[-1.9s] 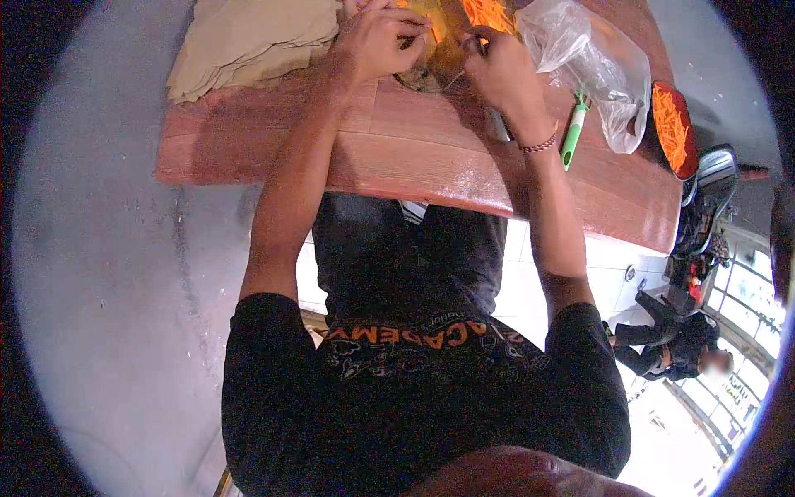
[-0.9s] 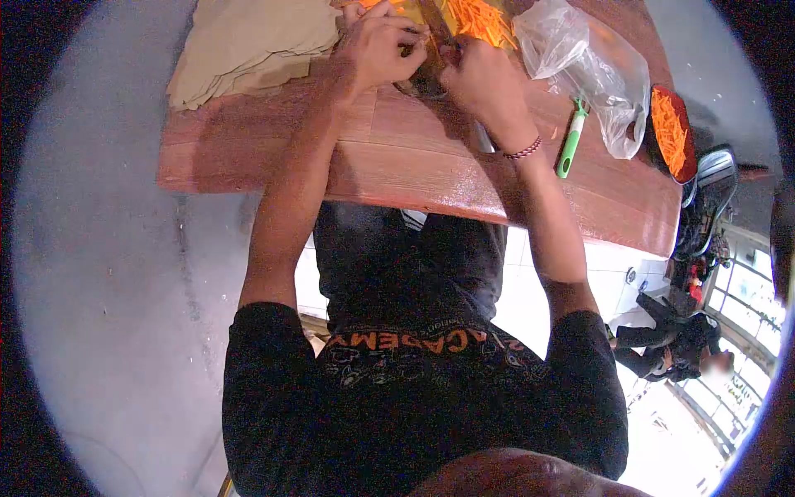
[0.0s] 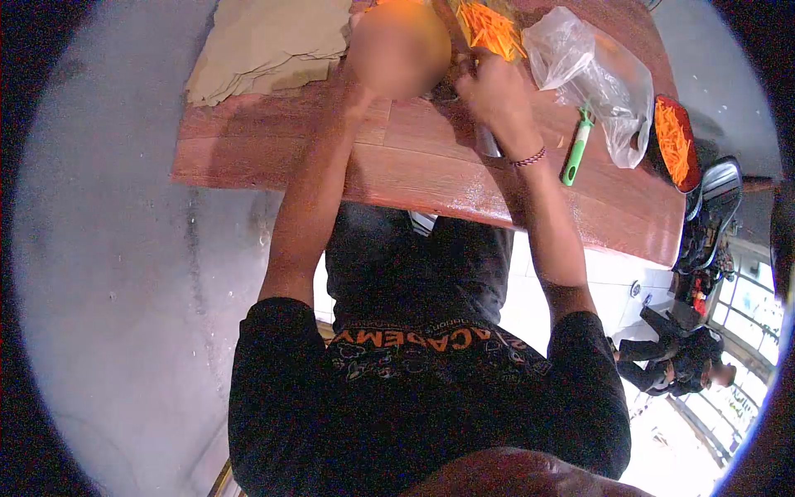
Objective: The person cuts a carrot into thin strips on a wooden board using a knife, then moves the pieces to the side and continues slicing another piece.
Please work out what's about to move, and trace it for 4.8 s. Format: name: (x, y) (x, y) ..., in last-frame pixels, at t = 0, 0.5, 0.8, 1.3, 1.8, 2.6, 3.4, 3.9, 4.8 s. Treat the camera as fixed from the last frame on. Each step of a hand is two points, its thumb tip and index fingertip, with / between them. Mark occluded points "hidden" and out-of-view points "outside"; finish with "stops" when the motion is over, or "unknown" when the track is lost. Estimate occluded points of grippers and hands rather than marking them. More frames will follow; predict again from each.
kitchen knife: (463, 56) (488, 54) (490, 55) (483, 57) (494, 51) (479, 96) (473, 85) (472, 107) (475, 104)
carrot slice: hidden hidden hidden (403, 49) (422, 60) (452, 80) hidden hidden hidden
left hand: (435, 63)/(426, 47) (436, 100)/(429, 86) (402, 51)/(392, 38) (402, 53)/(393, 42) (454, 86)/(449, 68) (445, 83)/(442, 77) (442, 90)/(444, 78) stops
right hand: (457, 62)/(472, 71) (488, 52)/(500, 62) (489, 49)/(497, 47) (481, 54)/(488, 54) (492, 50)/(498, 49) (483, 100)/(490, 110) (465, 84)/(478, 88) (459, 114)/(474, 119) (467, 101)/(478, 114)

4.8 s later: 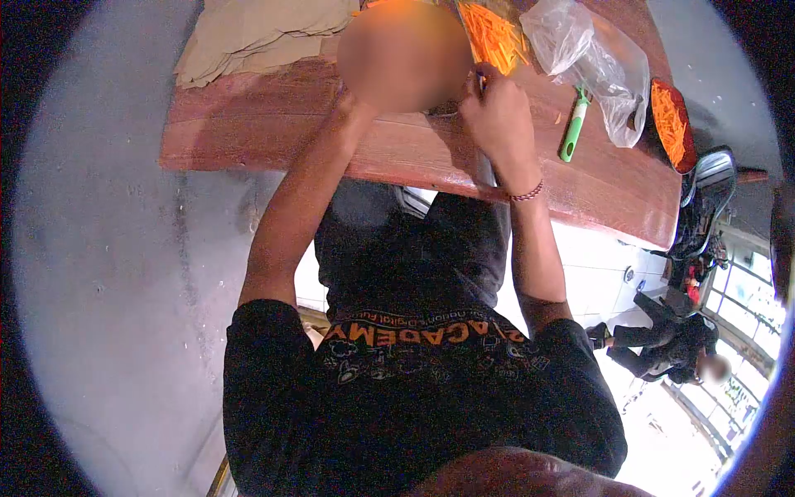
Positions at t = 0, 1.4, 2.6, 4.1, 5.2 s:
kitchen knife: (473, 76) (480, 47) (477, 51) (468, 68) (460, 62)
left hand: (440, 64)/(438, 55) (408, 34)/(400, 27) (436, 34)/(422, 26) (435, 59)/(435, 48) (433, 63)/(439, 45)
right hand: (465, 72)/(476, 86) (474, 49)/(490, 51) (478, 47)/(482, 53) (470, 74)/(477, 82) (446, 76)/(460, 71)

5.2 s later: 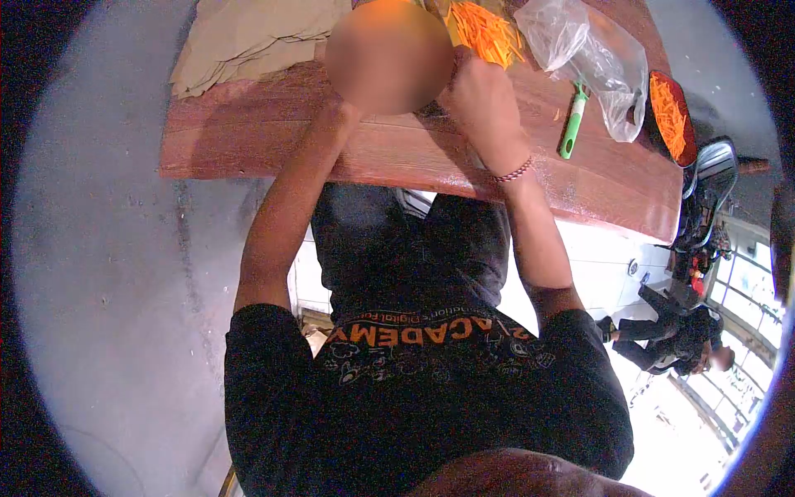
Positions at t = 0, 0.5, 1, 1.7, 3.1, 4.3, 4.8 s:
kitchen knife: (455, 62) (460, 54) (457, 62) (470, 35) (480, 43) (471, 60) (464, 68)
left hand: (427, 63)/(433, 45) (430, 62)/(433, 49) (428, 61)/(431, 50) (429, 64)/(433, 49) (399, 3)/outside (431, 63)/(424, 43) (435, 62)/(425, 44)
right hand: (441, 77)/(455, 71) (458, 57)/(471, 62) (452, 75)/(465, 72) (460, 38)/(481, 47) (481, 43)/(487, 43) (474, 61)/(481, 67) (466, 74)/(474, 81)

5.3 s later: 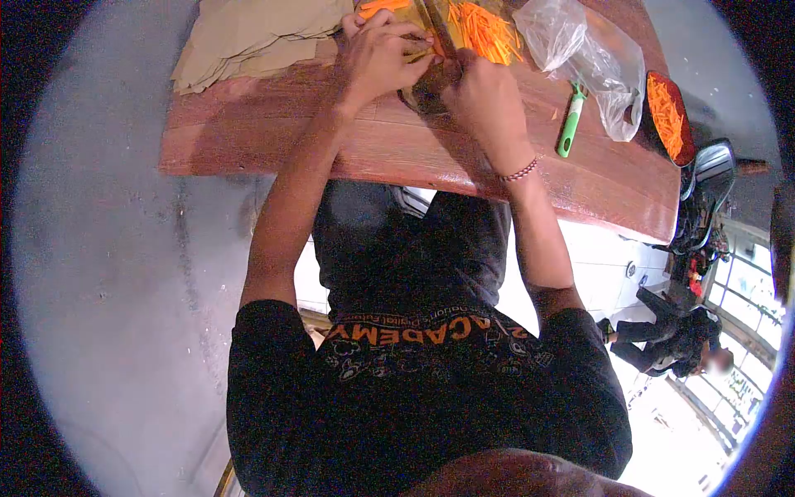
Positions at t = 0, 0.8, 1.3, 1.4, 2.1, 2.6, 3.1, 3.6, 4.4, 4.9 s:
kitchen knife: (451, 62) (459, 62) (455, 62) (453, 62) (458, 57) (452, 62) (455, 42) (451, 64) stops
right hand: (449, 70)/(461, 77) (460, 70)/(471, 72) (453, 71)/(463, 68) (451, 76)/(462, 76) (455, 57)/(469, 63) (451, 75)/(464, 78) (451, 41)/(466, 46) (450, 77)/(462, 76) (452, 59)/(461, 58) (445, 69)/(458, 69)

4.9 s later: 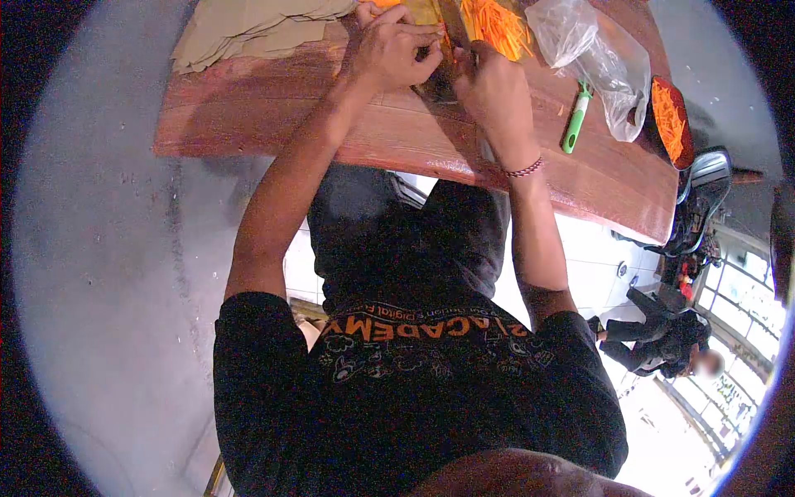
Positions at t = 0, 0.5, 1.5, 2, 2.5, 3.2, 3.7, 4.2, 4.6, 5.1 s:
kitchen knife: (461, 51) (458, 43) (475, 41) (491, 54) (499, 54) (484, 62) (501, 49) (495, 40) (494, 42) (484, 57)
carrot slice: hidden hidden hidden hidden hidden hidden hidden (388, 19) (388, 19) (427, 23)
left hand: (436, 47)/(444, 33) (434, 49)/(439, 33) (422, 15)/(427, 4) (478, 44)/(478, 23) (491, 25)/(492, 14) (488, 40)/(484, 36) outside outside outside (418, 24)/(416, 17)
right hand: (458, 58)/(470, 59) (453, 54)/(464, 60) (470, 49)/(487, 54) (487, 70)/(504, 56) (498, 71)/(513, 53) (482, 75)/(499, 57) (497, 53)/(509, 49) (493, 39)/(499, 41) (494, 42)/(501, 44) (486, 58)/(489, 65)

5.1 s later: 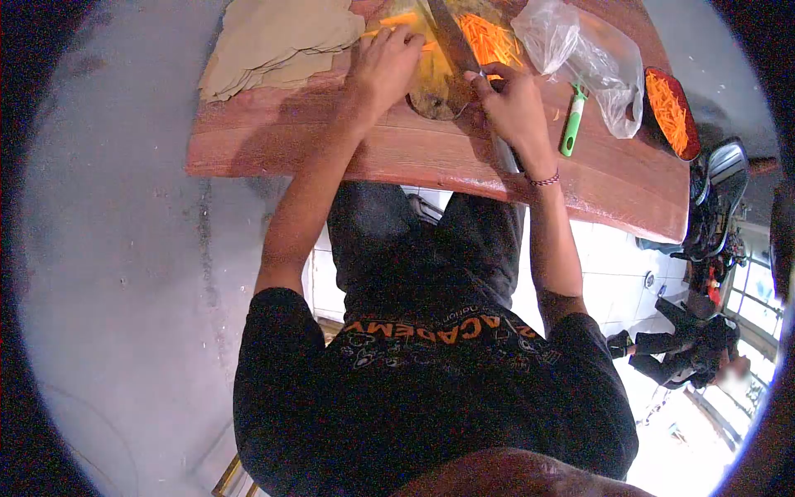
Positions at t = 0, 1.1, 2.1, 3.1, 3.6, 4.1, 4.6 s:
kitchen knife: (472, 72) (472, 78) (476, 85) (482, 81) (473, 83) (472, 81) (465, 89)
carrot slice: (421, 47) (435, 55) hidden (447, 67) (447, 67) (447, 67) (442, 61)
left hand: (413, 48)/(411, 43) (437, 64)/(429, 46) (417, 78)/(410, 72) (428, 64)/(419, 56) (427, 58)/(407, 50) (440, 73)/(424, 57) (429, 77)/(426, 58)
right hand: (472, 73)/(478, 79) (474, 90)/(487, 89) (477, 88)/(486, 81) (479, 87)/(489, 85) (474, 89)/(483, 89) (472, 88)/(486, 83) (469, 96)/(474, 95)

